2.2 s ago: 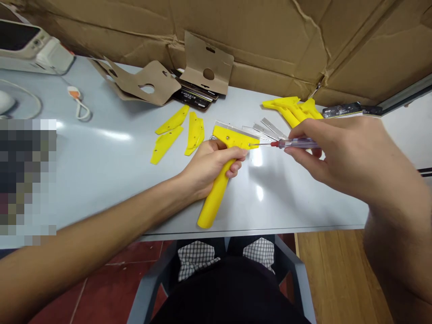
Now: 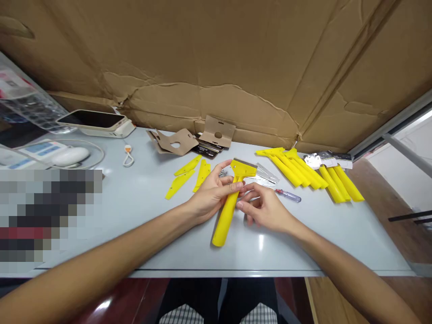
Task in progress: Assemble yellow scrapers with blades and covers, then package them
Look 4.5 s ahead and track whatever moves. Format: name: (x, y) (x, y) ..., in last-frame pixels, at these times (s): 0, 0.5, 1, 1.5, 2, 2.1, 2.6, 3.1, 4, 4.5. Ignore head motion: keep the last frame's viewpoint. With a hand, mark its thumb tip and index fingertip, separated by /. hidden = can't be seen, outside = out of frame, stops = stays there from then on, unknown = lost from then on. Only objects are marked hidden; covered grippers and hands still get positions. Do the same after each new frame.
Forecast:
yellow scraper with blade: (231, 198) (249, 189) (251, 192) (253, 190) (244, 202) (244, 203) (245, 206) (245, 206) (248, 196) (244, 202)
left hand: (245, 183)/(233, 161) (231, 171)/(233, 171) (218, 168)/(224, 170) (218, 170)/(219, 174) (231, 172)/(232, 174) (232, 176)/(234, 179) (233, 181)/(232, 180) (232, 183)/(233, 174) (239, 179)/(238, 170) (248, 190)/(247, 172)
right hand: (234, 205)/(239, 196) (240, 194)/(244, 188) (242, 200)/(251, 192) (251, 195)/(244, 185) (237, 210)/(234, 199) (237, 210)/(234, 200) (237, 211)/(233, 203) (236, 210)/(234, 203) (242, 195)/(241, 186) (234, 209)/(246, 188)

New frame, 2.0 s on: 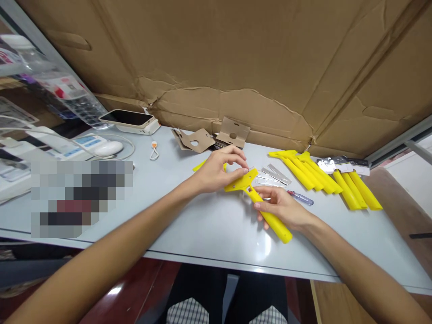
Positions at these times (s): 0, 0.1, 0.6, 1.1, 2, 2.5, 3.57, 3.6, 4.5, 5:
yellow scraper with blade: (258, 200) (258, 201) (258, 203) (258, 204) (261, 195) (258, 200) (243, 201) (242, 201) (241, 215) (240, 214)
left hand: (247, 170)/(247, 172) (248, 174)/(249, 177) (247, 179)/(247, 178) (247, 181)/(248, 172) (254, 177)/(253, 169) (262, 189)/(262, 171) (259, 187)/(258, 178) (259, 188)/(258, 179) (259, 197)/(254, 193) (259, 197)/(254, 192)
right hand: (252, 206)/(248, 197) (251, 207)/(247, 198) (251, 207)/(247, 200) (251, 207)/(248, 201) (256, 192)/(254, 185) (249, 205)/(259, 187) (256, 194)/(258, 194) (262, 190)/(261, 195) (241, 171)/(234, 172) (242, 172)/(237, 174)

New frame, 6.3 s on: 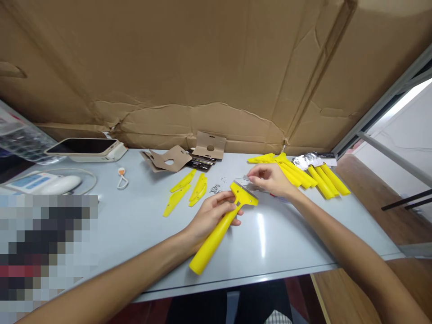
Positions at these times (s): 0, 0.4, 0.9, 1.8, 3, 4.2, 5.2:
clear-handled screwdriver: (281, 198) (281, 198) (281, 198) hidden (270, 189) (266, 193) (265, 191)
left hand: (240, 203)/(238, 196) (245, 206)/(244, 197) (248, 206)/(245, 199) (249, 209)/(245, 203) (240, 202)/(238, 194) (242, 203)/(242, 196) (245, 206)/(242, 200)
right hand: (249, 177)/(248, 178) (245, 194)/(242, 195) (243, 194)/(243, 196) (244, 197)/(245, 198) (272, 193)/(267, 195) (263, 195)/(256, 194) (269, 190)/(268, 196)

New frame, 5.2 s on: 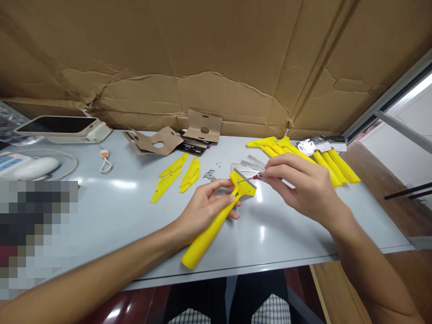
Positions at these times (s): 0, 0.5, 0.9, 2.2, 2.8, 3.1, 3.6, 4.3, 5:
right hand: (269, 176)/(267, 183) (266, 177)/(264, 178) (265, 179)/(270, 175) (270, 179)/(268, 172) (268, 177)/(270, 176) (270, 180)/(270, 176) (268, 180)/(269, 176) (267, 177)/(270, 173) (270, 181)/(267, 176)

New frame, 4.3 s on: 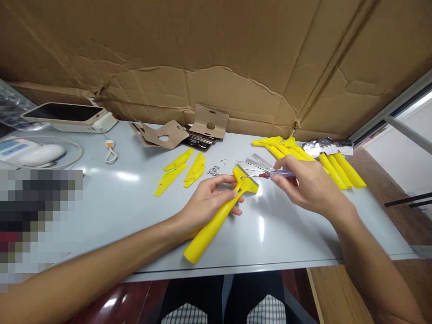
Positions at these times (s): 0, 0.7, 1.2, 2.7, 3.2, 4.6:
yellow scraper with blade: (223, 212) (223, 212) (222, 212) (223, 207) (217, 186) (232, 198)
clear-handled screwdriver: (270, 175) (270, 177) (269, 175) (272, 179) (271, 186) (286, 185)
left hand: (244, 190)/(241, 184) (244, 189)/(239, 184) (243, 189)/(240, 183) (240, 185)/(238, 179) (225, 168)/(217, 153) (219, 162)/(218, 150)
right hand: (274, 177)/(277, 173) (276, 181)/(274, 176) (273, 182)/(272, 173) (274, 182)/(267, 179) (276, 189)/(274, 190) (247, 204)/(245, 197)

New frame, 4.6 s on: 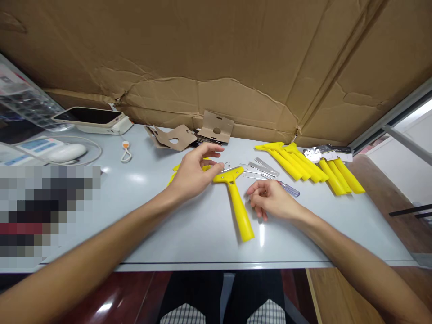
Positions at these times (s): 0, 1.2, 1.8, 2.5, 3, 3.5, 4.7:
yellow scraper with blade: (236, 198) (247, 191) (246, 186) (249, 186) (248, 186) (255, 181) (279, 163)
folded cardboard packaging card: (217, 127) (217, 127) (217, 127) (218, 129) (219, 130) (209, 121) (267, 181)
left hand: (225, 164)/(224, 153) (204, 148)/(208, 147) (211, 137)/(220, 134) unknown
right hand: (249, 204)/(247, 198) (249, 204)/(244, 196) (250, 191)/(245, 174) (250, 202)/(249, 195) (246, 199)/(250, 194) (249, 191)/(252, 184) (273, 158)/(270, 165)

